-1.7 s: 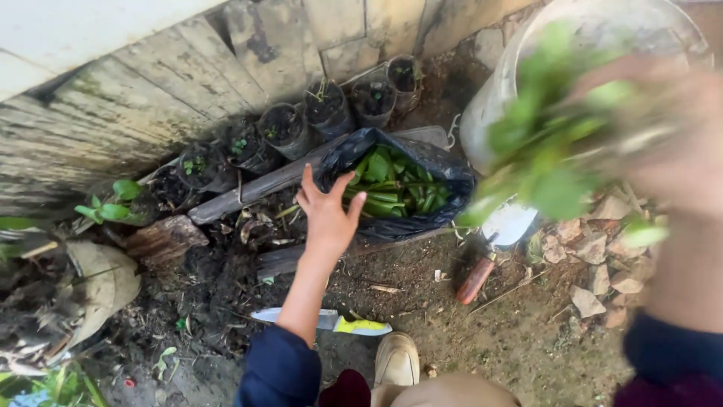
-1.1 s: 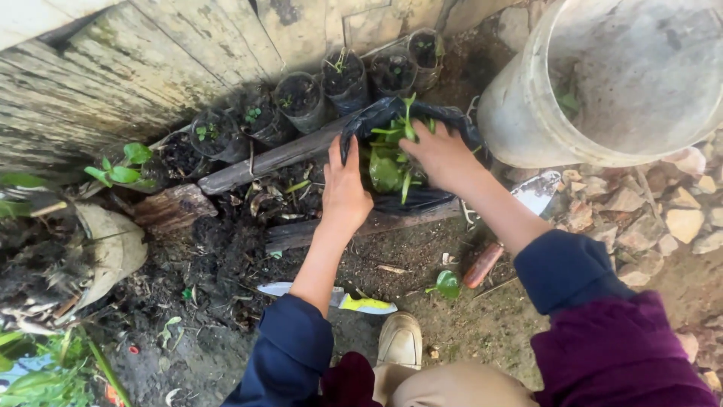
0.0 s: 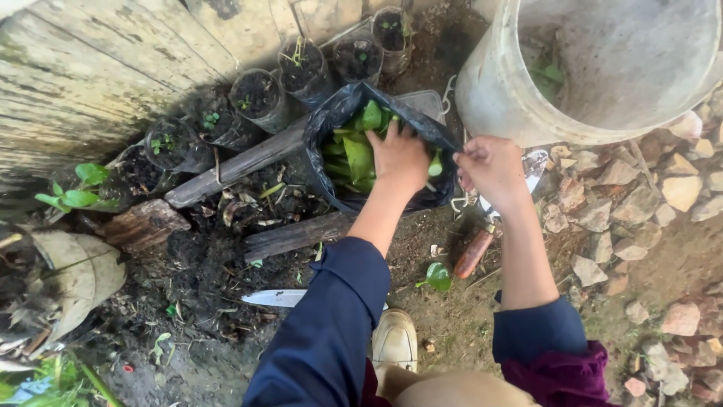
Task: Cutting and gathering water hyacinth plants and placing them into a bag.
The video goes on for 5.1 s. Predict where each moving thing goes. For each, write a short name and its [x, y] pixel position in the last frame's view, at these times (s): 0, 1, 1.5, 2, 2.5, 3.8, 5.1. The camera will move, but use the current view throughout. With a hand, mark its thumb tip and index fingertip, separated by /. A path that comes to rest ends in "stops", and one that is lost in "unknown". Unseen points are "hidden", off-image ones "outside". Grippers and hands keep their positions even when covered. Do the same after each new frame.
bunch of cut water hyacinth: [367, 147] [382, 157] [382, 157] [382, 157] [360, 160] [325, 200] [325, 200]
black plastic bag: [382, 149] [385, 159] [385, 159] [375, 159] [375, 150] [366, 178] [380, 163]
round green leaf: [438, 277] [438, 277] [433, 272] [411, 186] hidden [387, 200] [387, 200]
left hand: [426, 158]/[423, 143] [355, 235]/[376, 198] [351, 227]/[374, 206] [365, 234]/[364, 221] [337, 205]/[324, 167] [329, 212]/[315, 188] [315, 186]/[322, 197]
right hand: [460, 158]/[460, 156] [455, 294]/[448, 282] [456, 284]/[449, 287] [437, 209]/[432, 191] [381, 202]/[352, 175] [340, 127]/[373, 135] [384, 211]/[396, 201]

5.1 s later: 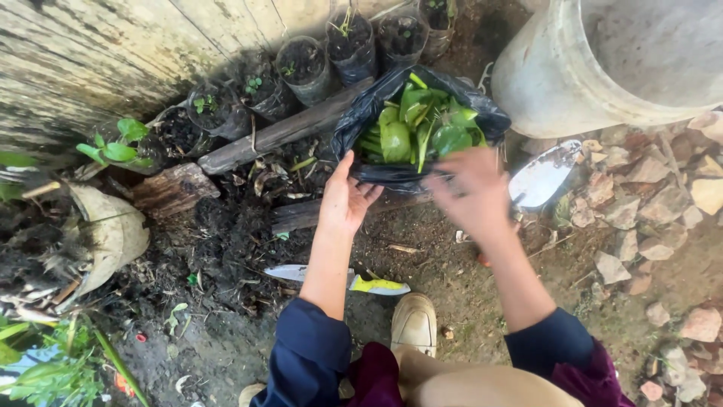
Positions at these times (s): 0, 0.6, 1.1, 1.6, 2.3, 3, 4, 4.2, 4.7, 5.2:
bunch of cut water hyacinth: [420, 127] [420, 127] [420, 127] [415, 118] [415, 110] [407, 122] [403, 131] stops
black plastic bag: [418, 131] [411, 125] [403, 128] [412, 122] [414, 125] [401, 127] [408, 141] stops
left hand: [351, 150]/[356, 162] [351, 125]/[366, 89] [340, 120]/[353, 104] [343, 145]/[349, 96] [414, 165]/[444, 116] [371, 154]/[391, 131] [342, 99]/[359, 101] [344, 95]/[352, 105] [333, 131]/[340, 115] [335, 149]/[329, 122]
right hand: [421, 176]/[433, 168] [431, 89]/[428, 67] [406, 132]/[405, 102] [376, 139]/[371, 113] [446, 159]/[448, 157] [433, 153]/[426, 123] [432, 96]/[431, 102] [420, 85]/[427, 100] [462, 100]/[466, 91] [375, 189]/[378, 191]

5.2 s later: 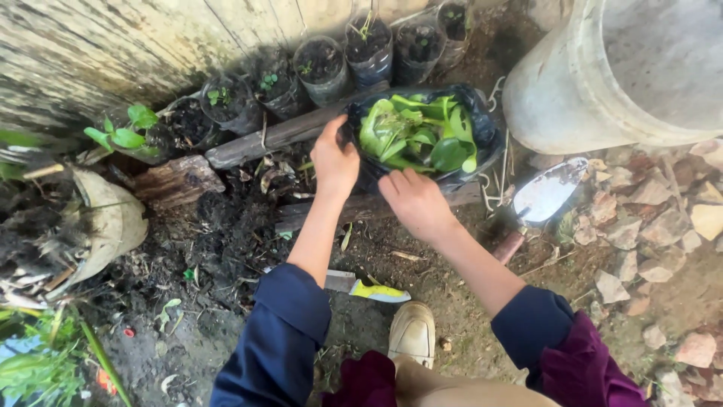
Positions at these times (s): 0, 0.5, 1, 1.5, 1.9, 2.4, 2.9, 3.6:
knife with yellow handle: [343, 284] [343, 284] [343, 284] [343, 284] [343, 284] [343, 284] [337, 278] [324, 266]
left hand: [349, 143]/[346, 116] [386, 141]/[391, 129] [422, 187]/[429, 171] [366, 164]/[354, 176] [354, 169]/[347, 143] [347, 165]/[332, 136] [228, 220]/[215, 197] [157, 312]/[123, 269]
right hand: [387, 185]/[389, 187] [510, 152]/[507, 168] [508, 170]/[513, 167] [429, 172]/[435, 162] [408, 198]/[405, 198] [453, 177]/[441, 178] [368, 284]/[366, 280] [354, 280]/[356, 262]

